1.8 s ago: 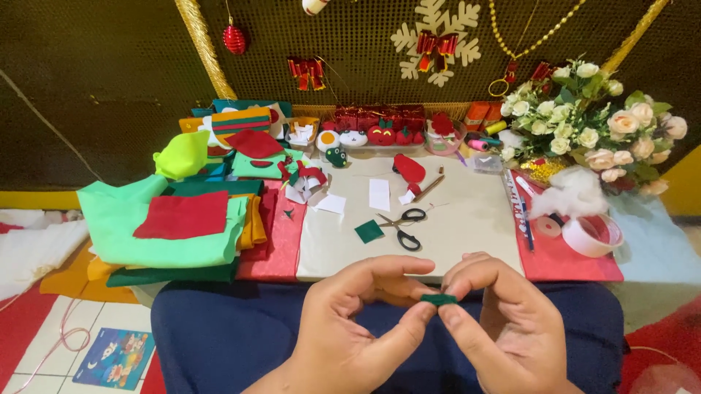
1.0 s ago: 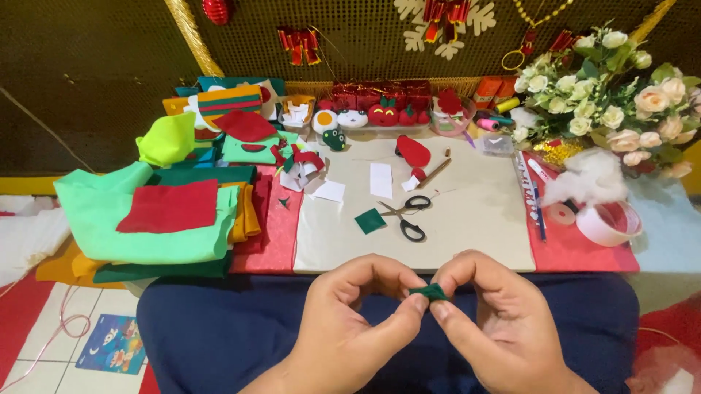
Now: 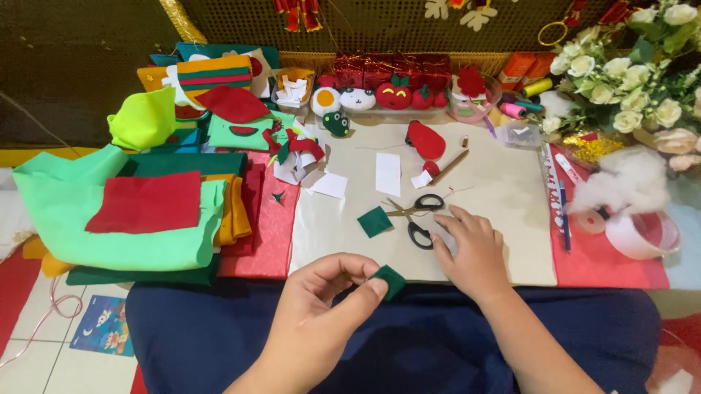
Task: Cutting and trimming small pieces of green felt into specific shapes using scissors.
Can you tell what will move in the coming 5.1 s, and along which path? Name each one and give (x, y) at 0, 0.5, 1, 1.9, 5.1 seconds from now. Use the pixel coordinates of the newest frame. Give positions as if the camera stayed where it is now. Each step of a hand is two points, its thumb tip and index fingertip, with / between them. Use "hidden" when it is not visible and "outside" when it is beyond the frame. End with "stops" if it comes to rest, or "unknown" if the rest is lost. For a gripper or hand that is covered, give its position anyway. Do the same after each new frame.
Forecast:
small dark green felt piece: (388, 281) (404, 285) (396, 269) (403, 263) (394, 268)
black-handled scissors: (412, 216) (423, 227) (461, 225) (414, 310) hidden
left hand: (381, 285)/(380, 275) (400, 292)/(385, 292) (388, 278)/(383, 266) (398, 273)/(391, 267) (392, 273)/(387, 270)
right hand: (434, 237)/(435, 218) (436, 247)/(442, 226) (439, 243)/(474, 228) (388, 334)/(399, 331) unknown

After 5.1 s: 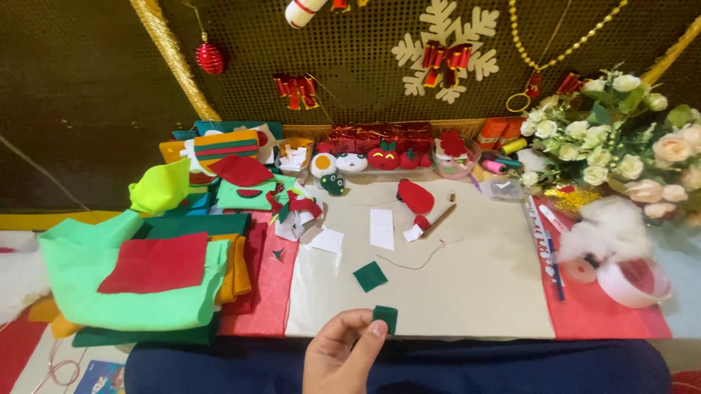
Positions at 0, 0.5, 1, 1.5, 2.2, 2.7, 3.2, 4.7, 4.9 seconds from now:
small dark green felt piece: (384, 318) (384, 318) (386, 326) (406, 346) (408, 343) (401, 357) (401, 352) (404, 343) (384, 327)
black-handled scissors: hidden hidden hidden (487, 332) (485, 337) (473, 334) (470, 334) (487, 330) (438, 354)
left hand: (382, 324)/(378, 321) (382, 323)/(378, 319) (384, 333)/(377, 328) (397, 356)/(397, 349) (393, 351)/(392, 327) (381, 346)/(392, 346) (387, 348)/(382, 354) (402, 359)/(391, 360) (385, 337)/(374, 350)

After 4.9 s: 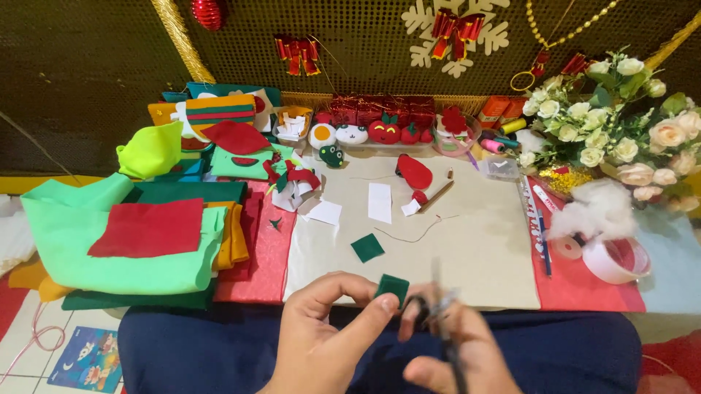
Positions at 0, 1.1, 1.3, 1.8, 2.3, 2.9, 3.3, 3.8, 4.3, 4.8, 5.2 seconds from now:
small dark green felt piece: (392, 290) (392, 295) (394, 296) (397, 299) (405, 305) (405, 307) (407, 308) (410, 318) (414, 311) (416, 315) (415, 320)
black-handled scissors: (441, 317) (405, 332) (407, 333) (411, 332) (418, 337) (420, 342) (423, 341) (432, 347) (435, 347) (439, 345) (442, 349)
left hand: (393, 300)/(382, 312) (392, 306)/(380, 317) (395, 309)/(383, 321) (397, 304)/(390, 304) (399, 308)/(393, 307) (401, 310)/(392, 314) (403, 313)/(395, 316) (406, 324)/(396, 328) (409, 316)/(404, 323) (412, 319)/(406, 323) (413, 325)/(402, 330)
right hand: (410, 366)/(405, 310) (381, 373)/(393, 367) (385, 373)/(374, 346) (384, 372)/(397, 360) (393, 387)/(409, 362) (401, 385)/(411, 368) (410, 386)/(415, 369) outside/(408, 352) (419, 392)/(408, 351) (428, 392)/(449, 371) (423, 393)/(456, 367)

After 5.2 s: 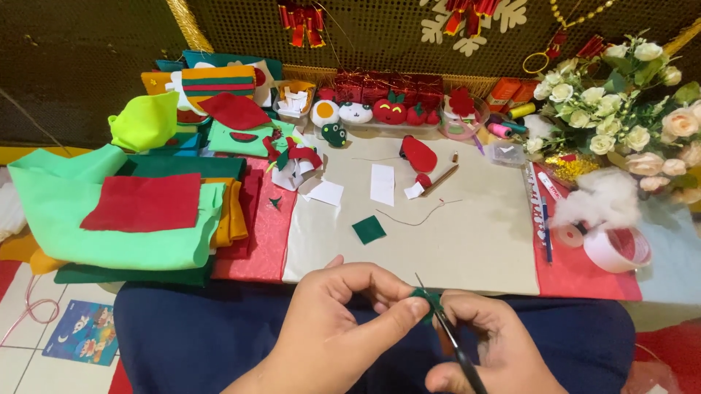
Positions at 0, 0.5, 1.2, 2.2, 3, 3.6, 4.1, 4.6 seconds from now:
small dark green felt piece: (424, 302) (426, 306) (418, 278) (378, 228) (385, 224) (385, 225) (389, 228) (404, 232)
black-handled scissors: (449, 332) (453, 329) (448, 308) (418, 232) (410, 249) (414, 250) (440, 231) (448, 252)
left hand: (422, 307)/(410, 311) (423, 311)/(409, 316) (419, 276)/(409, 282) (379, 228)/(377, 229) (386, 226)/(382, 223) (387, 227)/(381, 225) (387, 230)/(385, 224) (395, 233)/(396, 224)
right hand: (430, 374)/(461, 350) (431, 377)/(484, 354) (427, 338)/(466, 327) (405, 250)/(417, 259) (392, 269)/(423, 255) (397, 268)/(433, 261) (393, 243)/(424, 224) (405, 242)/(413, 239)

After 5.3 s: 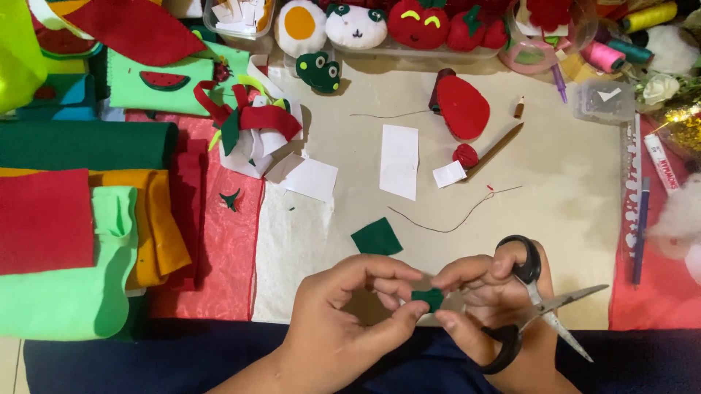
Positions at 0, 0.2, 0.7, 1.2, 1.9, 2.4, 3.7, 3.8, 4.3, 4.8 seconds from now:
small dark green felt piece: (427, 299) (430, 301) (432, 304) (434, 304) (431, 296) (439, 304) (422, 297) (403, 288) (388, 284) (388, 281)
black-handled scissors: (535, 311) (536, 315) (535, 323) (531, 333) (540, 328) (538, 299) (515, 304) (488, 290) (405, 324) (405, 320)
left hand: (423, 312)/(414, 277) (426, 316)/(418, 285) (427, 315)/(430, 293) (423, 325)/(414, 319) (424, 312)/(419, 292) (429, 325)/(426, 298) (415, 305)/(408, 299) (402, 297)/(391, 290) (387, 292)/(372, 294) (388, 289)/(373, 292)
right hand: (445, 313)/(497, 281) (444, 311)/(497, 283) (446, 310)/(500, 287) (444, 313)/(500, 293) (450, 304)/(508, 290) (453, 306)/(486, 282) (441, 305)/(481, 281) (439, 322)/(452, 288) (377, 370)/(368, 324) (379, 366)/(369, 320)

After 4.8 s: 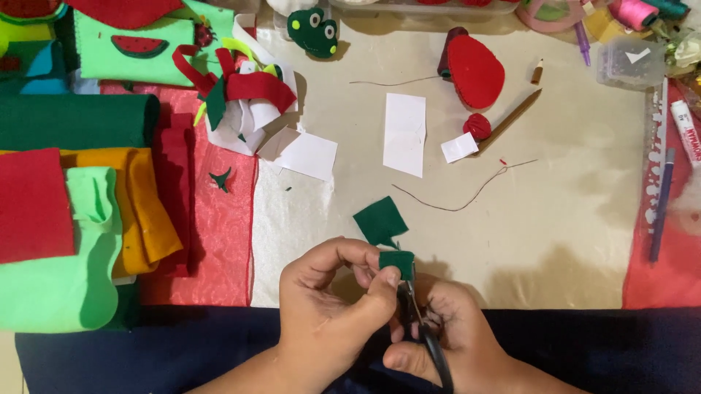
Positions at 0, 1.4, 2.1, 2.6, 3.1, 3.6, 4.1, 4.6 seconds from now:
small dark green felt piece: (396, 265) (395, 262) (393, 262) (398, 268) (396, 269) (397, 270) (399, 273) (403, 277)
black-handled scissors: (414, 305) (414, 302) (413, 300) (419, 306) (417, 306) (418, 302) (422, 301) (430, 305)
left hand: (397, 274)/(381, 277) (391, 269)/(380, 274) (389, 270)/(380, 271) (396, 274)/(383, 277) (394, 276)/(382, 277) (396, 275)/(384, 275) (400, 280)/(390, 276) (404, 289)/(384, 290)
right hand: (388, 354)/(375, 305) (389, 351)/(385, 310) (385, 341)/(414, 330) (396, 352)/(386, 308) (396, 348)/(411, 325) (402, 349)/(423, 330) (404, 350)/(425, 327) (415, 354)/(439, 330)

